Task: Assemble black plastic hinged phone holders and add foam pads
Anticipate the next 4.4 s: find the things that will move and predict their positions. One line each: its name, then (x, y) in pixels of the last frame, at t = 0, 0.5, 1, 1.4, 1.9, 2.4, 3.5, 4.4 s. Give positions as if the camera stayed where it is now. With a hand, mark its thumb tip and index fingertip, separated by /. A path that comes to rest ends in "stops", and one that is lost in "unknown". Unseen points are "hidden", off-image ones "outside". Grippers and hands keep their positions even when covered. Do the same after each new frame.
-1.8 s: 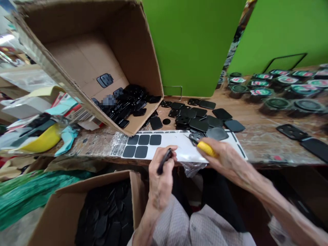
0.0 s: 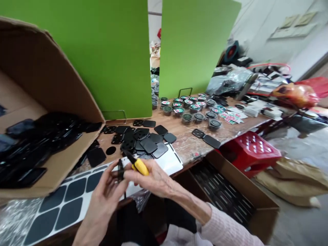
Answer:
yellow utility knife: (138, 165) (140, 207) (178, 178) (173, 183) (173, 185) (160, 207) (153, 221) (152, 229)
black hinged phone holder: (120, 171) (128, 186) (146, 187) (143, 195) (140, 192) (129, 195) (117, 203) (117, 214)
left hand: (124, 174)/(118, 161) (122, 180)/(134, 176) (134, 194)/(138, 191) (123, 200)/(133, 196) (115, 201)/(119, 183) (133, 192)/(131, 188) (106, 201)/(116, 202) (96, 207)/(91, 194)
right hand: (124, 181)/(128, 179) (146, 198)/(133, 191) (160, 177)/(167, 181) (162, 178)/(164, 177) (160, 180)/(164, 178) (147, 200)/(154, 201) (140, 214)/(144, 212) (138, 221)/(144, 219)

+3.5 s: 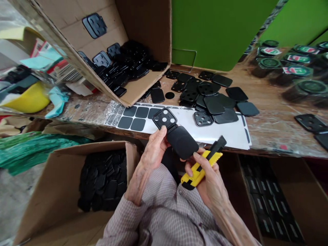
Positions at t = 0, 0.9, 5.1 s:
yellow utility knife: (203, 164) (198, 168) hidden
large cardboard box: (110, 41) (110, 41) (103, 11)
black hinged phone holder: (175, 133) (175, 140) (180, 102)
pile of black plastic holder parts: (126, 67) (126, 67) (127, 51)
left hand: (171, 125)/(174, 132) (163, 125)/(158, 114) (122, 95)/(103, 93)

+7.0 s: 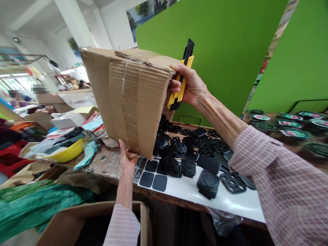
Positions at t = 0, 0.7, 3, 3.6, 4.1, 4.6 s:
yellow utility knife: (181, 77) (198, 87) hidden hidden outside outside
large cardboard box: (131, 99) (137, 91) hidden hidden outside outside
pile of black plastic holder parts: (172, 147) (188, 153) stops
left hand: (121, 140)/(128, 138) (118, 138)/(125, 136) outside unknown
right hand: (167, 65)/(178, 65) (193, 77)/(190, 86) unknown

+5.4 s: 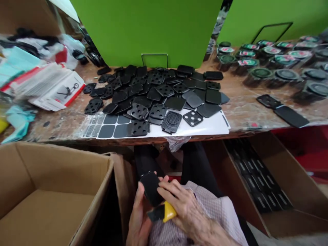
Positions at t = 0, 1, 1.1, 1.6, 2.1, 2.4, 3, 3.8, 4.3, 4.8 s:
yellow utility knife: (167, 212) (206, 183) (218, 179) (230, 178) (208, 167) (224, 177) (211, 177) (192, 175) (192, 167) (199, 168)
black hinged phone holder: (152, 188) (178, 173) (183, 172) (189, 168) (182, 171) (179, 169) (171, 169) (167, 169) (177, 184) (178, 172)
left hand: (142, 182)/(153, 172) (174, 178)/(171, 168) (175, 175)/(173, 165) (174, 165)/(179, 164) (178, 168)/(181, 163) (168, 164)/(174, 161) (161, 163)/(167, 160) (170, 169)/(173, 168) (176, 180)/(174, 180) (180, 183)/(173, 176)
right hand: (172, 206)/(155, 189) (194, 176)/(191, 177) (199, 172)/(198, 173) (219, 165)/(215, 166) (195, 163)/(202, 161) (217, 159)/(209, 162) (198, 163)/(194, 162) (175, 172)/(182, 179) (174, 166)/(176, 166) (178, 162)/(184, 165)

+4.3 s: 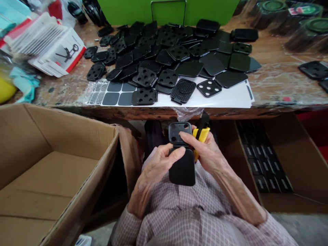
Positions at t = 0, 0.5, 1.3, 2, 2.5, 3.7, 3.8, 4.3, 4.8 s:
yellow utility knife: (200, 137) (210, 137) (230, 136) (210, 94) (204, 126) (192, 127) (194, 128) (197, 127) (193, 128)
black hinged phone holder: (181, 153) (184, 142) (196, 133) (177, 111) (157, 98) (154, 120) (151, 119) (158, 141) (164, 150)
left hand: (182, 149)/(178, 150) (185, 152)/(177, 145) (184, 148)/(176, 142) (181, 96)/(172, 97) (155, 92)/(146, 100) (145, 113)/(146, 111) (141, 113)/(145, 112) (139, 121)/(139, 117) (163, 135)/(169, 141)
right hand: (181, 134)/(182, 136) (186, 130)/(192, 135) (210, 118)/(213, 121) (192, 75)/(189, 94) (186, 113)/(184, 111) (183, 106)/(185, 117) (188, 109)/(184, 118) (175, 121)/(175, 121) (175, 120)/(177, 122)

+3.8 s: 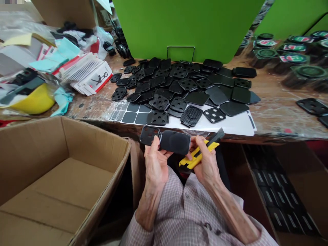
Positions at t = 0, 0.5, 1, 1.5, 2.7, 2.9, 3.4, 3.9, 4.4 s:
yellow utility knife: (202, 152) (205, 150) (201, 150) (192, 149) (195, 153) (195, 153) (192, 161) (191, 162) (195, 153)
black hinged phone holder: (165, 140) (170, 159) (175, 169) (176, 172) (178, 160) (178, 163) (175, 167) (175, 170) (178, 172)
left hand: (158, 134)/(160, 133) (156, 141)/(155, 137) (175, 155)/(179, 160) (179, 163)/(180, 166) (178, 158)/(179, 153) (177, 153)/(176, 148) (169, 144)/(171, 144) (164, 145)/(169, 147) (172, 153)/(178, 156)
right hand: (197, 135)/(193, 141) (186, 143)/(185, 142) (186, 143)/(187, 143) (173, 154)/(181, 147) (178, 150)/(183, 154) (180, 147)/(184, 156) (176, 159)/(181, 163) (175, 158)/(181, 163) (180, 148)/(181, 148)

